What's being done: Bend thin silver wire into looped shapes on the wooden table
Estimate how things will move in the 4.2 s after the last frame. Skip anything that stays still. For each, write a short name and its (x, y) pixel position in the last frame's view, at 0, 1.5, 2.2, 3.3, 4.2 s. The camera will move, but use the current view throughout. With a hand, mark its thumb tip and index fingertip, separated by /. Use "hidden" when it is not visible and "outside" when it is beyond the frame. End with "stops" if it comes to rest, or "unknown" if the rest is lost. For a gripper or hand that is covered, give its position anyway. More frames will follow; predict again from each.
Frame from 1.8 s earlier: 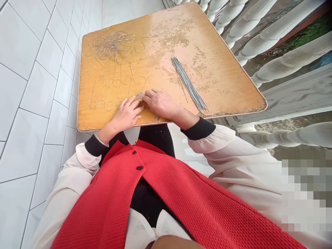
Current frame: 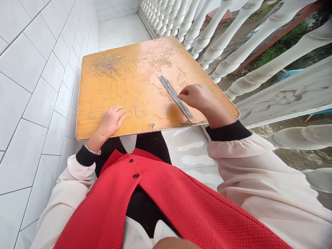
thin silver wire: (175, 95) (143, 103) (134, 111) (124, 111) (118, 108)
left hand: (123, 116)/(126, 112) (130, 92)/(135, 95) (119, 94)/(125, 99) (124, 106)/(127, 113) (118, 100)/(123, 105)
right hand: (179, 97)/(178, 98) (149, 110)/(149, 106) (147, 99)/(148, 107) (134, 102)/(132, 111) (137, 100)/(137, 109)

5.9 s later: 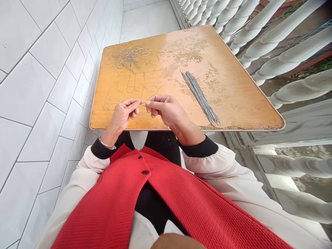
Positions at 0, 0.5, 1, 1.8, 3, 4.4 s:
thin silver wire: (142, 102) (138, 98) (140, 99) (138, 104) (145, 106) (146, 109)
left hand: (142, 99)/(142, 105) (137, 99)/(139, 101) (138, 101)/(139, 103) (138, 106)/(138, 105) (140, 107)/(139, 111) (139, 108)/(139, 109)
right hand: (143, 103)/(149, 107) (144, 101)/(147, 98) (149, 103)/(141, 102) (150, 99)/(145, 101) (143, 106)/(142, 110) (146, 111)/(148, 113)

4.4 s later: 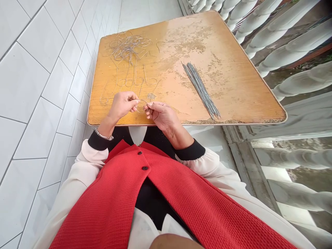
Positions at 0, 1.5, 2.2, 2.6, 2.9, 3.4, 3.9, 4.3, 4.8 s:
left hand: (137, 102)/(137, 104) (139, 107)/(141, 104) (139, 107)/(141, 105) (139, 108)/(141, 106) (138, 108)/(140, 107) (139, 105)/(139, 105) (140, 103)/(140, 105) (144, 101)/(141, 105) (141, 101)/(140, 105)
right hand: (145, 106)/(147, 108) (147, 103)/(141, 103) (147, 104)/(140, 103) (145, 104)/(140, 104) (145, 104)/(139, 106) (151, 93)/(144, 93) (146, 99)/(147, 105) (144, 98)/(149, 105) (146, 100)/(147, 104)

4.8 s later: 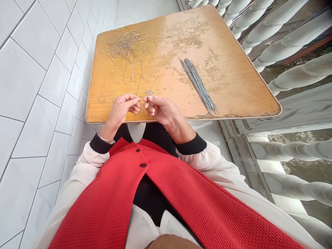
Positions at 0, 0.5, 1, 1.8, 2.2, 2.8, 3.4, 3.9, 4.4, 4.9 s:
left hand: (139, 98)/(138, 102) (140, 98)/(138, 103) (144, 106)/(142, 92) (141, 101)/(142, 94) (137, 101)/(140, 95) (135, 101)/(140, 96) (135, 101)/(137, 97) (138, 98)/(139, 102) (139, 101)/(141, 104) (137, 102)/(139, 105)
right hand: (144, 97)/(145, 101) (144, 98)/(144, 101) (143, 95)/(146, 100) (146, 98)/(142, 97) (146, 100)/(139, 96) (145, 100)/(136, 99) (149, 94)/(144, 99) (141, 101)/(144, 107) (146, 101)/(144, 103) (142, 102)/(142, 105)

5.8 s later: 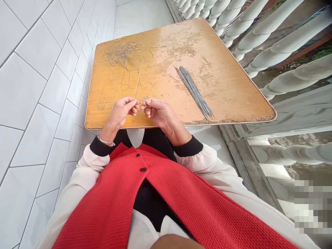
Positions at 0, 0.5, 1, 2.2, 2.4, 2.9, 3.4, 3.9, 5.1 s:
thin silver wire: (136, 100) (136, 102) (137, 104) (145, 108) (145, 109) (149, 106) (157, 105) (152, 105) (149, 107)
left hand: (137, 101)/(137, 104) (137, 104)/(137, 107) (135, 103)/(136, 106) (143, 112)/(144, 115) (144, 113)/(145, 115) (145, 106)/(147, 109) (157, 100)/(157, 103) (147, 115)/(151, 110) (147, 115)/(147, 110)
right hand: (143, 100)/(145, 105) (139, 103)/(142, 104) (138, 108)/(143, 110) (142, 103)/(145, 108) (143, 102)/(146, 108) (158, 103)/(158, 104) (170, 107)/(166, 106) (161, 110)/(156, 111) (157, 112)/(146, 113)

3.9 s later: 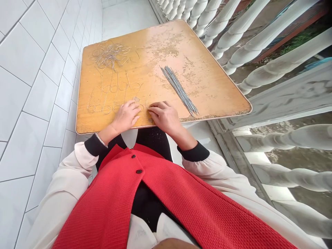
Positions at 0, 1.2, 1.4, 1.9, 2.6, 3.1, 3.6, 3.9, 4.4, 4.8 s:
left hand: (137, 116)/(141, 111) (137, 116)/(138, 111) (137, 115)/(136, 111) (134, 108)/(135, 111) (139, 107)/(139, 105) (139, 108)/(140, 104) (138, 110)/(140, 102) (138, 111)/(140, 104) stops
right hand: (150, 110)/(146, 111) (147, 113)/(137, 114) (150, 108)/(142, 110) (148, 110)/(144, 114) (141, 110)/(143, 107) (142, 108)/(140, 108) (151, 108)/(148, 104) (153, 110)/(146, 110) (149, 112)/(144, 110) (149, 113)/(143, 110)

